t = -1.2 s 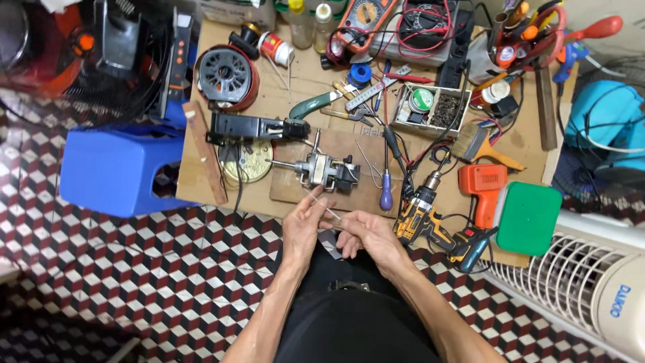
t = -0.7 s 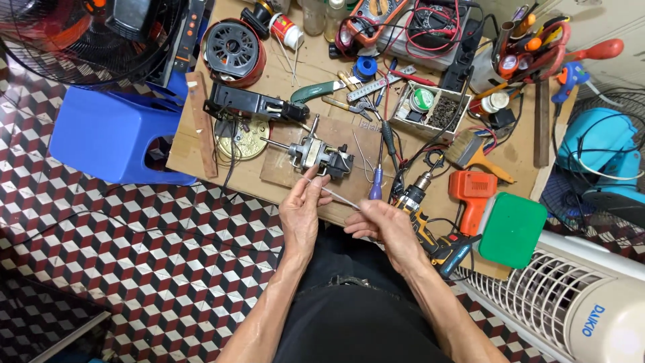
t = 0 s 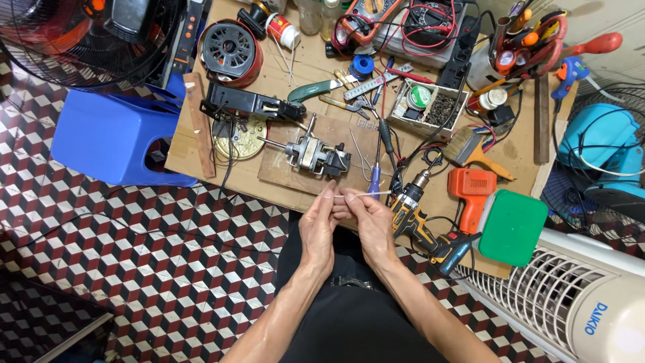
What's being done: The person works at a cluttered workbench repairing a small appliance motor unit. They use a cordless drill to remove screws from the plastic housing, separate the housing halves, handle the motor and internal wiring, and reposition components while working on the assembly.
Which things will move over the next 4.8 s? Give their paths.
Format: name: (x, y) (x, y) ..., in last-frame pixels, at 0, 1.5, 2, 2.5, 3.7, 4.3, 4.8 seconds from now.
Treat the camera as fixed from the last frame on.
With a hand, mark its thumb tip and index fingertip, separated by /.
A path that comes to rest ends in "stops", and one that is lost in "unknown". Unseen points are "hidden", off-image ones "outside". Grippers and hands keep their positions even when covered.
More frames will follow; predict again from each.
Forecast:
left hand: (327, 194)/(335, 183) (315, 194)/(333, 195) (313, 194)/(331, 197) (323, 198)/(330, 198) (325, 197)/(332, 200) (326, 197)/(331, 199) (332, 198)/(331, 199)

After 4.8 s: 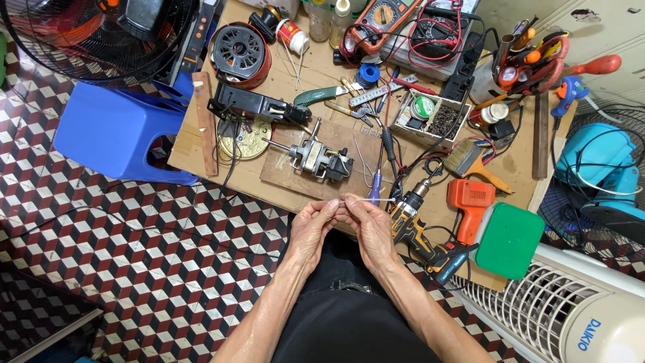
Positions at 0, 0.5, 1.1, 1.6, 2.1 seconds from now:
thin white wire sleeve: (366, 200) (366, 195) (377, 179) (348, 164) (344, 175)
left hand: (333, 204)/(331, 205) (332, 201)/(332, 204) (300, 166)/(303, 169) (307, 160)/(307, 158) (308, 156)/(292, 160)
right hand: (351, 201)/(342, 198) (352, 198)/(342, 196) (384, 177)/(376, 174) (343, 154)/(346, 163) (343, 166)/(341, 180)

